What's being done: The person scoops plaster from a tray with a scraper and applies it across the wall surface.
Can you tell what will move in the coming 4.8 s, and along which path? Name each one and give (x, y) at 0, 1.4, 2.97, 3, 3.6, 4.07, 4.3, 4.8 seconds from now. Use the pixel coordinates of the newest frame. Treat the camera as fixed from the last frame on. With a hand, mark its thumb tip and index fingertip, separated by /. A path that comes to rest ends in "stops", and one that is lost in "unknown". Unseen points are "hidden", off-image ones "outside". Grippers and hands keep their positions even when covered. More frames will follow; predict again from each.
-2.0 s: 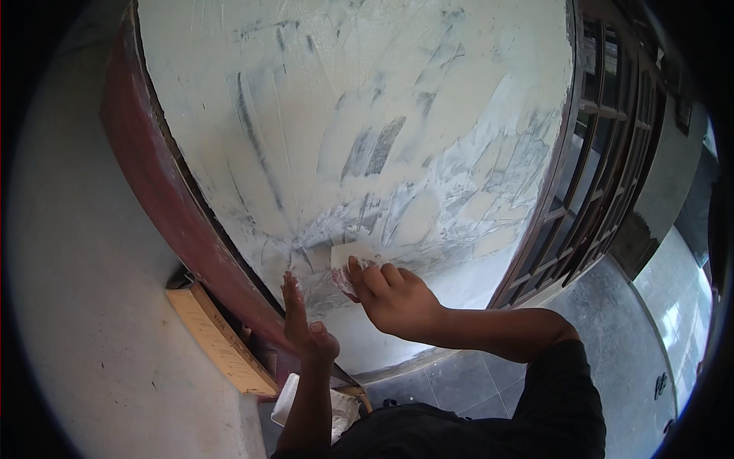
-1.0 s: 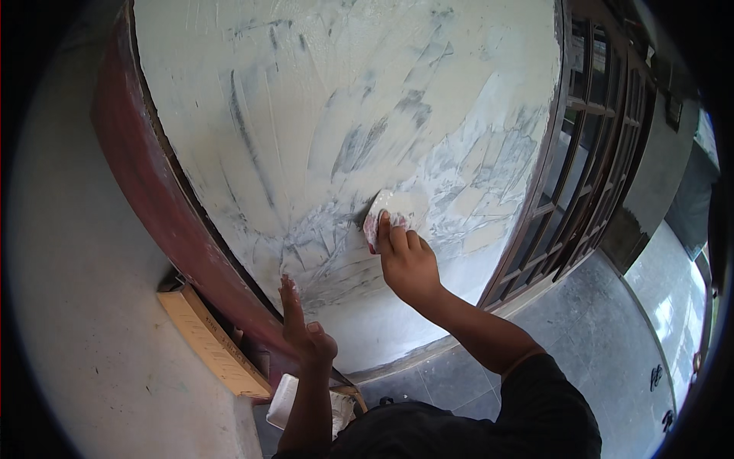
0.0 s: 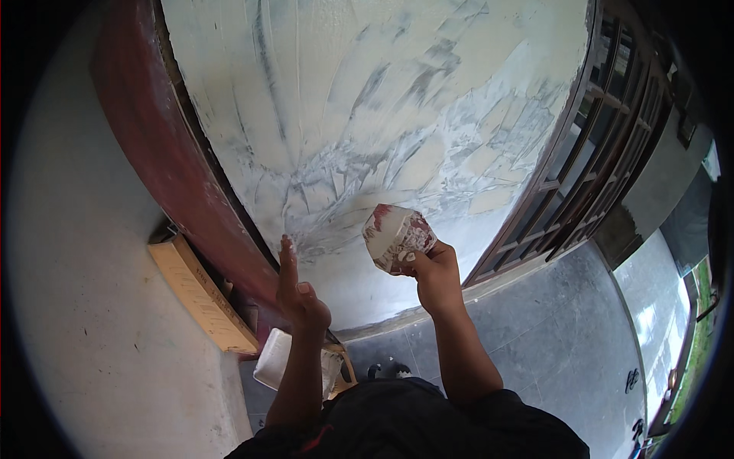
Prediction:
red plaster-covered scraper: (398, 239) (315, 419) (317, 390) stops
left hand: (300, 284)/(287, 241) (215, 456)/(226, 434) (290, 407)/(309, 406) stops
right hand: (405, 254)/(397, 244) (332, 426)/(325, 416) (321, 389)/(326, 388) stops

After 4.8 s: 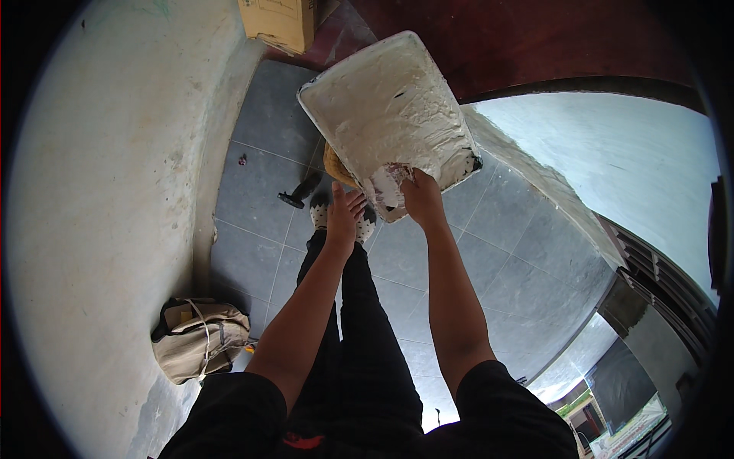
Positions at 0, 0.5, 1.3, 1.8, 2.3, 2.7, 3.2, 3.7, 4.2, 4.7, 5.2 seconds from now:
red plaster-covered scraper: (390, 184) (393, 187) (406, 186) (397, 188) (383, 180) (409, 182) (450, 178) (575, 245) (684, 311) hidden hidden
left hand: (331, 182)/(360, 190) (331, 181)/(360, 190) (330, 182)/(359, 190) (329, 183)/(360, 190) (327, 183)/(360, 189) (325, 185)/(359, 189) (304, 183)/(336, 180) (425, 170)/(448, 166) unknown
right hand: (404, 181)/(404, 179) (407, 186)/(412, 187) (422, 186)/(412, 179) (410, 185)/(414, 186) (399, 171)/(400, 171) (424, 183)/(419, 182) (466, 187)/(452, 168) (577, 268)/(571, 231) (669, 333)/(679, 310) unknown

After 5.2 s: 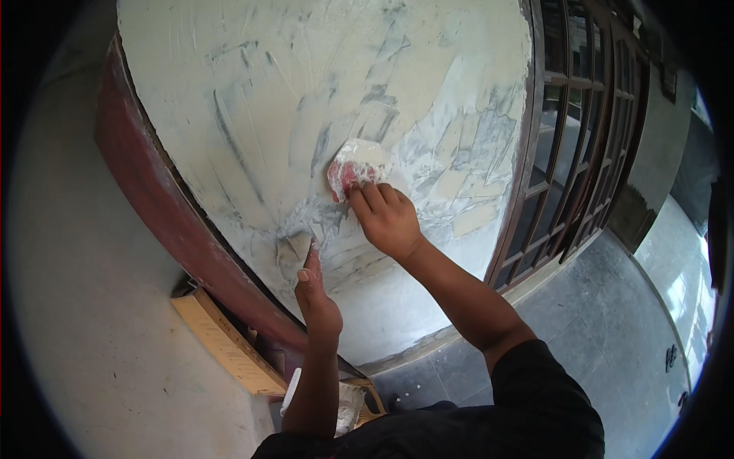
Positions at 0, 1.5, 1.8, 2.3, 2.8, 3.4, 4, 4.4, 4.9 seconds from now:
red plaster-covered scraper: (357, 169) (352, 200) (358, 184) (381, 117) (404, 114) (397, 117) (356, 110) (336, 224) (346, 227)
left hand: (292, 271)/(311, 249) (278, 286)/(284, 264) (285, 282)/(293, 255) (294, 284)/(295, 254) unknown
right hand: (363, 204)/(358, 193) (372, 229)/(365, 214) (364, 207)/(362, 199) (390, 149)/(385, 141) (415, 144)/(415, 132) (411, 149)/(405, 134) (367, 144)/(361, 134) (354, 245)/(354, 242) (358, 253)/(353, 244)

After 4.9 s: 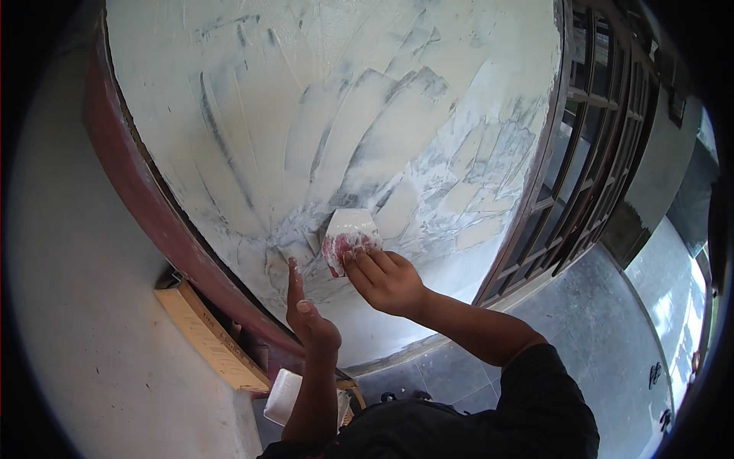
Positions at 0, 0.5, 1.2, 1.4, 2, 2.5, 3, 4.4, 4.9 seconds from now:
red plaster-covered scraper: (350, 239) (391, 195) (366, 233) (400, 200) (425, 194) (387, 242) (395, 245) (501, 113) (499, 113)
right hand: (361, 268)/(356, 258) (394, 225)/(390, 210) (369, 266)/(367, 258) (415, 233)/(415, 220) (440, 223)/(438, 207) (402, 264)/(400, 249) (404, 270)/(400, 254) (500, 144)/(506, 124) (501, 149)/(505, 124)

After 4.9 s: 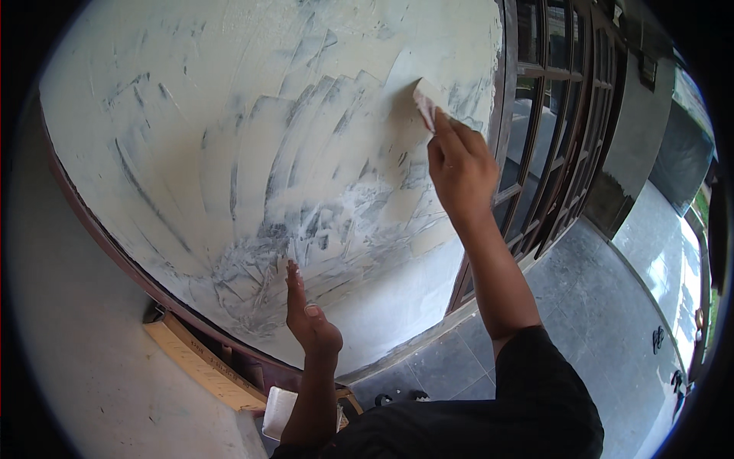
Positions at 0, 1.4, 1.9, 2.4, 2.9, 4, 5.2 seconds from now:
red plaster-covered scraper: (429, 106) (382, 289) (344, 383) outside (280, 440) (328, 436) (325, 432)
left hand: (309, 304)/(293, 266) (302, 355)/(287, 333) (266, 444)/(267, 424) outside outside (304, 457)/(326, 453) outside/(319, 453)
right hand: (438, 145)/(436, 117) (402, 294)/(390, 281) (356, 384)/(346, 377) outside/(290, 455) (291, 441)/(283, 435) (330, 433)/(334, 432) (328, 428)/(325, 428)

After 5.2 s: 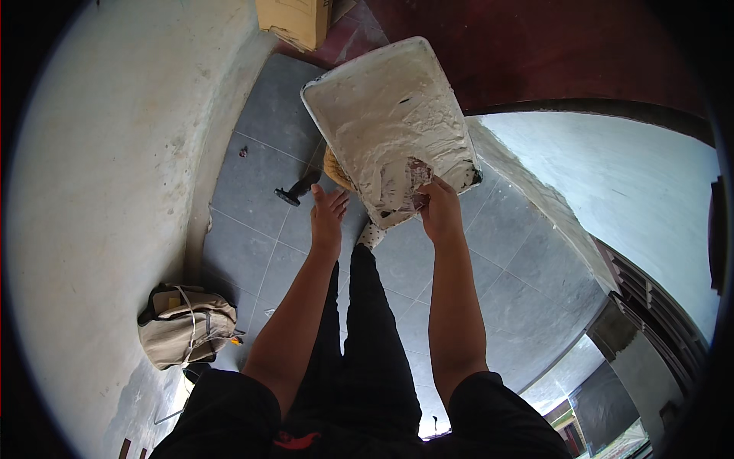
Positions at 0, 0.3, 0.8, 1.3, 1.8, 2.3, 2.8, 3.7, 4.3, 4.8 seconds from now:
red plaster-covered scraper: (405, 184) (417, 186) (398, 189) (400, 192) (396, 200) (384, 179) (405, 182) (394, 184) (438, 197) (556, 233)
right hand: (422, 186)/(412, 176) (433, 187)/(425, 174) (409, 190)/(412, 191) (410, 200)/(408, 187) (405, 209)/(407, 202) (393, 177)/(398, 182) (418, 179)/(413, 180) (404, 185)/(403, 189) (455, 201)/(450, 187) (574, 261)/(563, 230)

